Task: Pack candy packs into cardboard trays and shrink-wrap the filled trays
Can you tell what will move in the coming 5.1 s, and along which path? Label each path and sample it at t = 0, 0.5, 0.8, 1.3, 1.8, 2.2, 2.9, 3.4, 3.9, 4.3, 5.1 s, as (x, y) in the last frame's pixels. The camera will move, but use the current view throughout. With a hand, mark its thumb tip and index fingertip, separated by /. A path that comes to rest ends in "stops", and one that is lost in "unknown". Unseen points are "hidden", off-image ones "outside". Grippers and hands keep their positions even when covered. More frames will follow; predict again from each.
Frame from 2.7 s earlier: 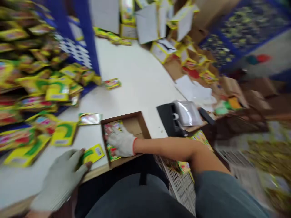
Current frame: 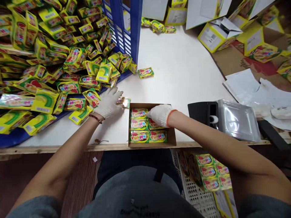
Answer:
yellow-green candy pack: (125, 103) (116, 100) (143, 100) (155, 116) (154, 114) (154, 114) (152, 114) (156, 114) (153, 115) (151, 114) (154, 114)
left hand: (122, 104)/(123, 96) (113, 101)/(117, 103) (129, 98)/(143, 104) (148, 122)/(148, 116) (149, 138)/(144, 132) (149, 139)/(144, 132) (146, 139)/(145, 126) (144, 140)/(145, 128) (144, 139)/(145, 128) (144, 137)/(144, 129) (147, 110)/(147, 109)
right hand: (155, 120)/(151, 118) (151, 121)/(148, 117) (147, 101)/(144, 100) (159, 113)/(155, 112) (157, 113)/(154, 110) (157, 114)/(153, 108) (152, 117)/(150, 117) (157, 119)/(152, 116) (154, 118)/(150, 110) (153, 116)/(149, 110) unknown

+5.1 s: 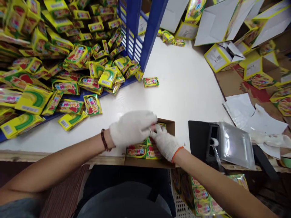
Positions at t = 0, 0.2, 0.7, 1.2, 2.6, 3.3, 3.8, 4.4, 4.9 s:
yellow-green candy pack: (151, 82) (153, 81) (140, 91) (148, 148) (141, 138) (134, 156) stops
yellow-green candy pack: (93, 105) (93, 105) (93, 105) (96, 108) (76, 115) (146, 128) (150, 117) (135, 128) (136, 130)
left hand: (152, 126)/(151, 123) (150, 89)/(151, 86) (137, 100)/(140, 87) (113, 117)/(102, 101) (71, 112)/(81, 107) (131, 138)/(142, 125) (129, 125)/(129, 121) (132, 133)/(129, 114) (121, 138)/(124, 125)

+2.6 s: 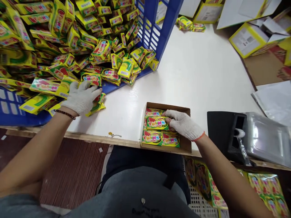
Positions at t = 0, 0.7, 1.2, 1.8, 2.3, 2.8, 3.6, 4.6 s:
yellow-green candy pack: (157, 123) (151, 137) stops
yellow-green candy pack: (98, 103) (163, 111) (167, 101) (151, 114) (153, 115) (155, 111) stops
yellow-green candy pack: (98, 107) (98, 107) (98, 107) (98, 107) (98, 107) (122, 103) (177, 122) (170, 123)
left hand: (96, 99)/(103, 95) (149, 120)/(161, 105) (148, 107)/(146, 104) (148, 117)/(145, 100) (138, 122)/(140, 110) (129, 112)/(123, 98) (163, 127)/(166, 119) (168, 126)/(164, 128)
right hand: (166, 120)/(160, 118) (161, 115)/(159, 109) (163, 109)/(163, 102) (157, 113)/(150, 112) (157, 125)/(152, 125) (163, 122)/(163, 118) (179, 127)/(174, 121) (175, 130)/(172, 119)

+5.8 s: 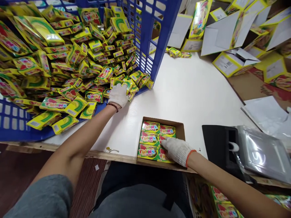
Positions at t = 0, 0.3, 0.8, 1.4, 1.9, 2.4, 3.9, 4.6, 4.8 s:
yellow-green candy pack: (126, 87) (157, 101) (167, 141) (168, 140) (171, 141) (171, 141) hidden hidden hidden
yellow-green candy pack: hidden (131, 96) (129, 95) (142, 103) (163, 116) (173, 128) (168, 128) stops
left hand: (129, 95)/(126, 89) (147, 104)/(148, 102) (133, 97)/(129, 95) (142, 110)/(140, 96) (162, 116)/(157, 112) (160, 148)/(159, 140) (172, 159)/(176, 137) (170, 162)/(178, 140) (166, 155)/(173, 144)
right hand: (169, 152)/(164, 149) (162, 122)/(158, 121) (175, 140)/(169, 137) (163, 132)/(161, 132) (175, 114)/(174, 111) (180, 125)/(176, 126) (181, 124)/(178, 126) (181, 123)/(177, 126) (181, 123)/(176, 123)

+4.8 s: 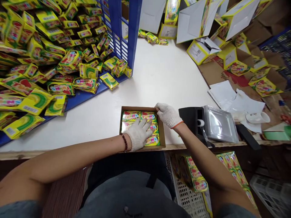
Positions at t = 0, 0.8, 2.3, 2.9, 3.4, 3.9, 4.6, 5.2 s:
yellow-green candy pack: (86, 85) (93, 89) (128, 118) (125, 131) stops
yellow-green candy pack: (56, 105) (56, 105) (56, 105) (92, 110) (129, 118) stops
yellow-green candy pack: (60, 88) (60, 88) (60, 88) (60, 88) (58, 92) (58, 102) (142, 114) (147, 141)
left hand: (147, 141)/(153, 130) (95, 97)/(89, 89) (94, 114)/(90, 111) (85, 111)/(84, 112) (75, 103)/(67, 93) (67, 107)/(65, 101) (135, 123)/(133, 124) (84, 101)/(79, 91)
right hand: (159, 110)/(155, 110) (143, 136)/(144, 135) (131, 120)/(129, 112) (125, 121)/(124, 118) (135, 116)/(134, 117) (134, 127)/(131, 118) (148, 115)/(142, 111) (151, 139)/(147, 138)

